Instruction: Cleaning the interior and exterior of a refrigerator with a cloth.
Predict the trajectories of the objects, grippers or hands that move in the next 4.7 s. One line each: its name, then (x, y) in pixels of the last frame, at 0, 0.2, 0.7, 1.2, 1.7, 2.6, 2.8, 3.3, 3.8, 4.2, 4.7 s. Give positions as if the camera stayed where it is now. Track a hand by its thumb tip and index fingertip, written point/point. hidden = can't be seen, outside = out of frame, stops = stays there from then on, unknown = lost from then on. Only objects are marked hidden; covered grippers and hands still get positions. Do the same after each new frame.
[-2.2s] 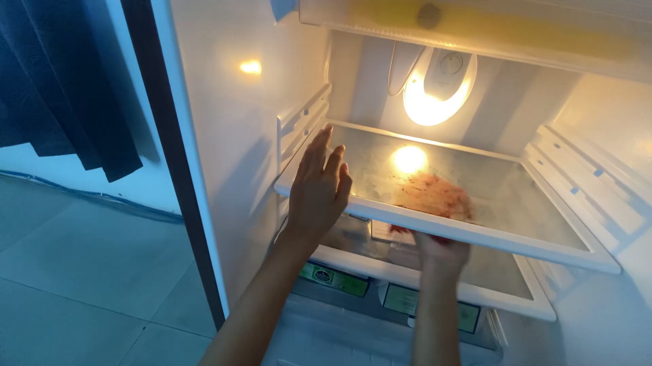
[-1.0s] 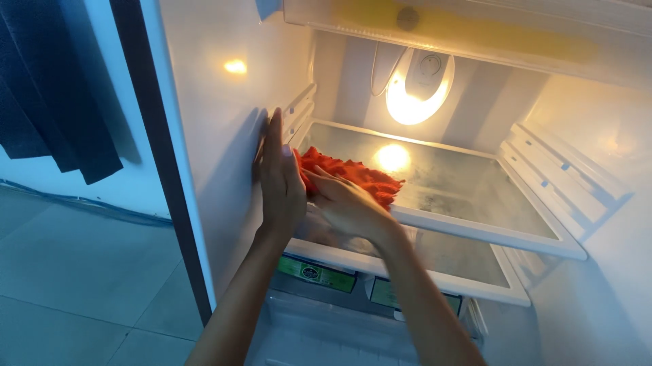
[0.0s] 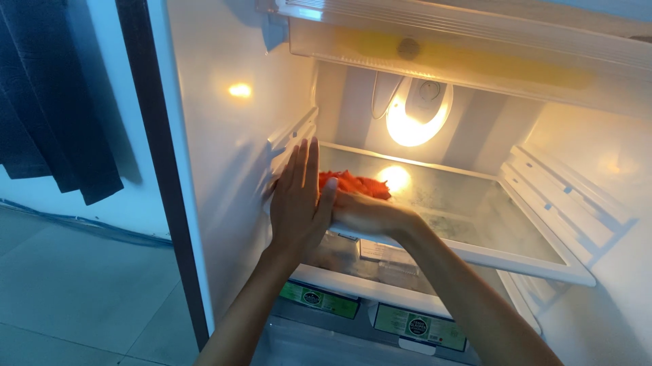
red cloth: (354, 187) (355, 186) (345, 162) (409, 164) (487, 193) outside (549, 291) (567, 283) (514, 290) (482, 247) (504, 293)
clear plastic container with papers: (387, 254) (387, 254) (387, 254) (387, 254) (387, 254) (387, 254) (387, 254) (466, 280) (468, 279) (465, 285) (464, 272)
left hand: (332, 180)/(312, 142) (321, 168)/(303, 132) (335, 174)/(314, 139) (344, 179)/(318, 146) (343, 179)/(320, 147) (406, 310)/(402, 281) (423, 297)/(412, 267) (435, 272)/(428, 274) (432, 261)/(431, 264) (432, 270)/(430, 271) (433, 256)/(432, 259)
right hand: (334, 214)/(331, 211) (323, 218)/(318, 212) (311, 166)/(304, 149) (388, 144)/(385, 147) (464, 187)/(466, 178) (594, 352)/(593, 337) (534, 288)/(546, 271) (548, 287)/(562, 282) (479, 282)/(472, 259) (460, 253)/(458, 238) (464, 299)/(457, 276)

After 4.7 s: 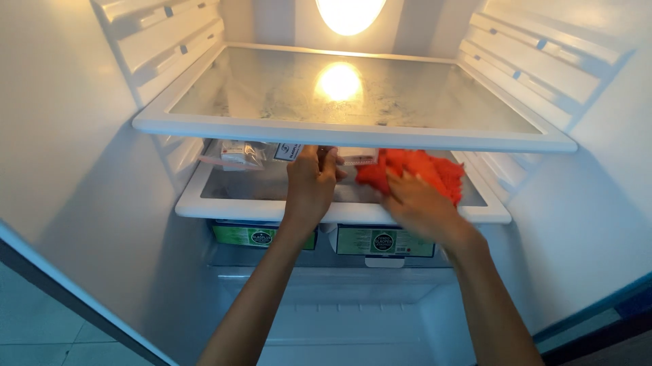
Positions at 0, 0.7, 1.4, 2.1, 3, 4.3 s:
red cloth: (416, 175) (411, 137) (497, 192) (540, 274) (380, 148) (524, 258)
clear plastic container with papers: (352, 159) (360, 155) (382, 153) (469, 176) (444, 160) (444, 160)
small white and green medicine box: (288, 153) (288, 153) (288, 153) (288, 153) (288, 153) (408, 170)
left hand: (335, 150)/(337, 154) (337, 150)/(342, 150) (378, 158)/(380, 160) (462, 186)/(462, 183) (304, 150)/(285, 126) (406, 182)/(407, 146)
right hand: (374, 190)/(373, 168) (381, 142)/(380, 132) (526, 200)/(514, 175) (595, 279)/(566, 253) (324, 129)/(322, 127) (582, 250)/(569, 237)

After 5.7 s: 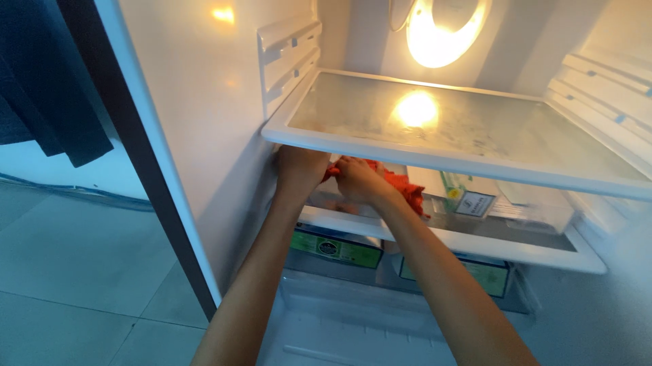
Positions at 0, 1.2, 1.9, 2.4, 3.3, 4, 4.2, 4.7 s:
red cloth: (389, 185) (387, 205) (597, 299) outside (356, 210) (346, 191) (345, 176) (344, 175)
left hand: (330, 139)/(323, 140) (390, 151)/(372, 131) (394, 160)/(377, 152) (421, 176)/(391, 157) (293, 213)/(285, 175) (307, 211)/(294, 176) (311, 217)/(294, 180) (324, 218)/(304, 181)
right hand: (343, 180)/(332, 167) (382, 246)/(368, 221) outside/(640, 285) outside (293, 216)/(301, 176) (293, 177)/(301, 167) (303, 161)/(307, 143) (301, 161)/(306, 146)

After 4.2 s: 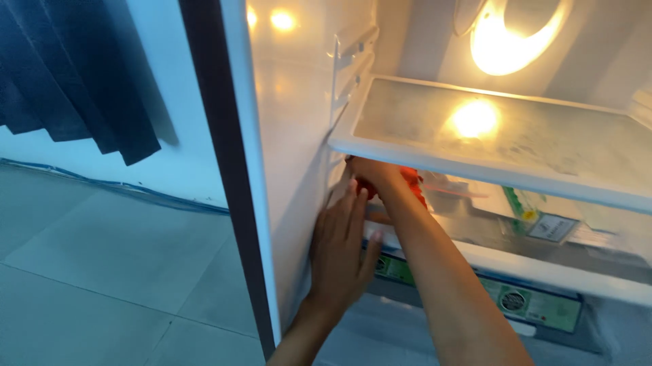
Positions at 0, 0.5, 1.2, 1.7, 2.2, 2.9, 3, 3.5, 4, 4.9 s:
red cloth: (399, 183) (398, 182) (468, 276) (499, 316) (457, 355) outside outside outside outside outside
left hand: (378, 232)/(359, 190) (391, 233)/(369, 191) (392, 238)/(397, 230) (435, 279)/(444, 271) (411, 312)/(412, 303) outside/(443, 334) outside/(439, 365) outside outside (426, 358)/(376, 292)
right hand: (354, 166)/(358, 147) (352, 166)/(357, 150) (551, 217)/(490, 203) (553, 296)/(530, 266) (504, 346)/(503, 335) (515, 364)/(510, 365) outside outside outside (485, 365)/(483, 340)

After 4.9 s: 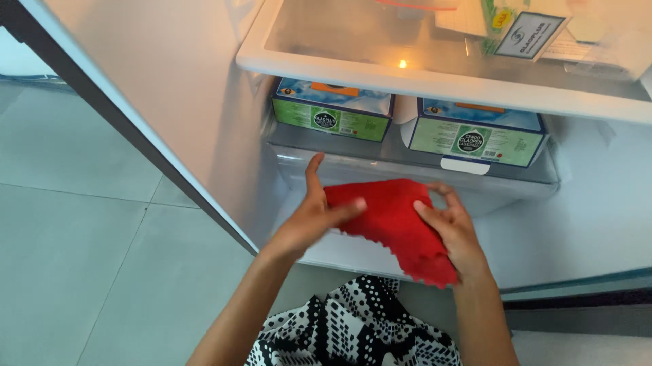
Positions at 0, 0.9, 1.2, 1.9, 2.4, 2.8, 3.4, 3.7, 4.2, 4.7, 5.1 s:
red cloth: (395, 224) (371, 162) (337, 9) outside outside (313, 21) (438, 74) (318, 48) (402, 19) (316, 17) (445, 37)
left hand: (360, 205)/(317, 154) (345, 118)/(348, 104) (295, 78)/(262, 22) (296, 98)/(267, 38) (297, 99)/(262, 36) (295, 100)/(268, 34) (287, 92)/(271, 24) (292, 89)/(270, 33) (269, 88)/(266, 27) stops
right hand: (420, 206)/(424, 186) (415, 149)/(393, 137) (332, 88)/(325, 10) outside (300, 31)/outside (302, 58)/(304, 17) (475, 84)/(457, 51) (366, 63)/(340, 36) outside (375, 22)/(345, 10) (453, 39)/(424, 22)

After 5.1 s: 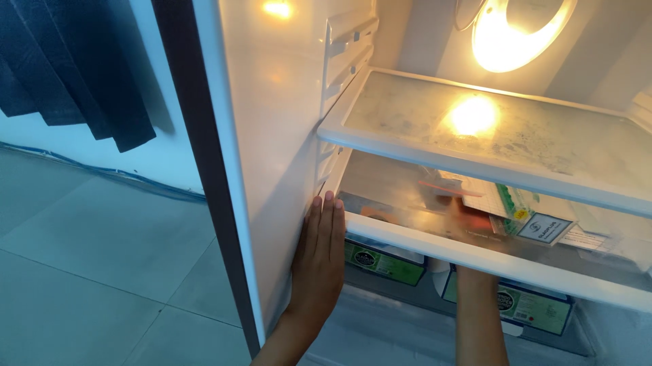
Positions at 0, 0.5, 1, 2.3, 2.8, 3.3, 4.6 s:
red cloth: (471, 213) (384, 171) (433, 228) (578, 259) (481, 226) (393, 195) (545, 287)
small clear zip bag: (448, 185) (448, 185) (448, 185) (448, 185) (448, 185) (448, 185) (392, 168)
left hand: (325, 243)/(336, 204) (324, 248)/(335, 203) (398, 204)/(375, 180) (399, 196)/(380, 155) (386, 187)/(376, 159) (381, 187)/(375, 158) (378, 171)/(378, 160)
right hand: (477, 216)/(451, 198) (418, 183)/(396, 167) (477, 248)/(452, 225) (613, 253)/(601, 234) (502, 208)/(482, 193) (433, 198)/(403, 186) (500, 327)/(507, 326)

